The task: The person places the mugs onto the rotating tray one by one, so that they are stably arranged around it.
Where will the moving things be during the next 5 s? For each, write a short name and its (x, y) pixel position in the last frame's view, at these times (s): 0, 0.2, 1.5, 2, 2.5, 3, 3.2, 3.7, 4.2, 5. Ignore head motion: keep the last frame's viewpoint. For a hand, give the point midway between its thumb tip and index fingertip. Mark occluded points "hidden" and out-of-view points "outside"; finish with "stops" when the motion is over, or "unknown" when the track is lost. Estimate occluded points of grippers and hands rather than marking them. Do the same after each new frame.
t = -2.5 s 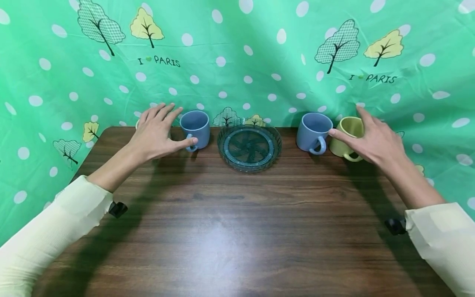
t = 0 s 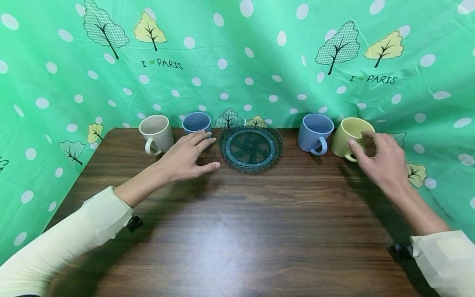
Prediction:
left hand: (223, 152) (224, 153) (230, 158) stops
right hand: (368, 137) (367, 139) (348, 146) (342, 145) (336, 145) (330, 145) stops

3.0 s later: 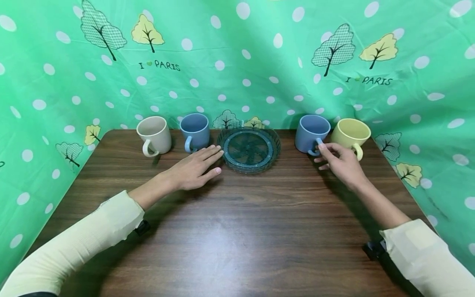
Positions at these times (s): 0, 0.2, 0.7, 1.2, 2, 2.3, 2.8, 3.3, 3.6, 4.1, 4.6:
blue mug: (312, 134) (313, 134) (312, 133) (313, 133) (311, 131) (309, 130) (305, 129) (301, 126) (298, 125) (294, 123) (289, 122)
right hand: (327, 145) (325, 145) (322, 146) (323, 146) (324, 145) (322, 144) (319, 143) (315, 141) (313, 139) (309, 138) (304, 137)

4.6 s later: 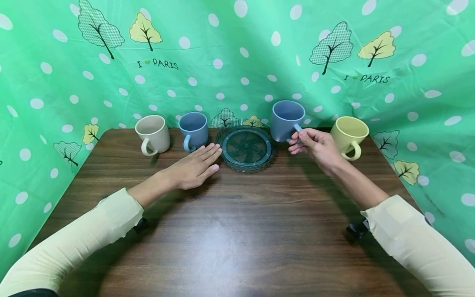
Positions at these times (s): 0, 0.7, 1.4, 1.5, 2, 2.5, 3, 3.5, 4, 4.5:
blue mug: (287, 120) (277, 124) (269, 126) (267, 128) (258, 132) (253, 135) (247, 137) (242, 142) (237, 145) (238, 145)
right hand: (302, 135) (293, 138) (286, 141) (284, 142) (278, 147) (272, 150) (268, 153) (262, 157) (260, 161) (260, 161)

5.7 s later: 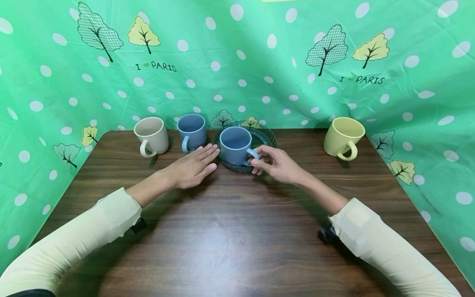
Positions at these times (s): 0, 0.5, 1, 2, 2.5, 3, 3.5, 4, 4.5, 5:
left hand: (224, 159) (222, 157) (223, 160) (226, 166) (229, 170) (231, 171) (232, 172) stops
right hand: (259, 162) (272, 156) (298, 150) (334, 149) (345, 149) (355, 150) (362, 150) (360, 151) (356, 150) (354, 151)

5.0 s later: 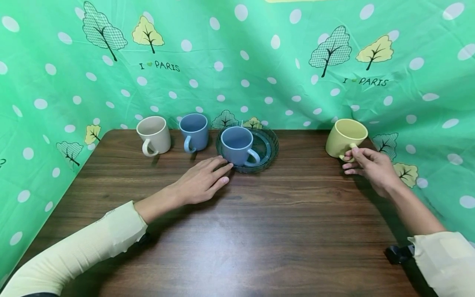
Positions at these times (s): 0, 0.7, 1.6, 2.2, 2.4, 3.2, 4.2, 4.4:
blue mug: (237, 145) (236, 145) (233, 143) (233, 143) (232, 142) (230, 141) stops
yellow mug: (347, 138) (346, 138) (341, 138) (333, 138) (330, 138) (312, 137) (297, 130) (294, 130)
left hand: (237, 173) (237, 174) (236, 172) (233, 170) (232, 170) (229, 169) (226, 166) unknown
right hand: (357, 153) (358, 153) (358, 153) (351, 154) (349, 154) (332, 154) (320, 146) (318, 146)

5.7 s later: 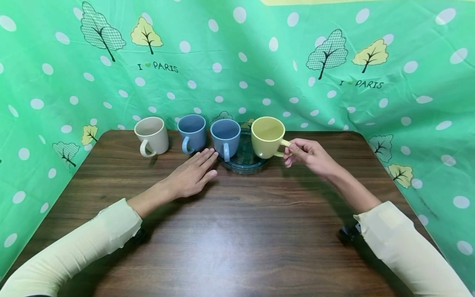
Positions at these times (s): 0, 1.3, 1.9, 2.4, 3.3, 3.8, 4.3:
yellow mug: (267, 137) (253, 147) (254, 146) (250, 148) (247, 149) stops
right hand: (294, 150) (285, 152) (281, 145) (278, 144) (276, 146) (280, 141) (285, 139)

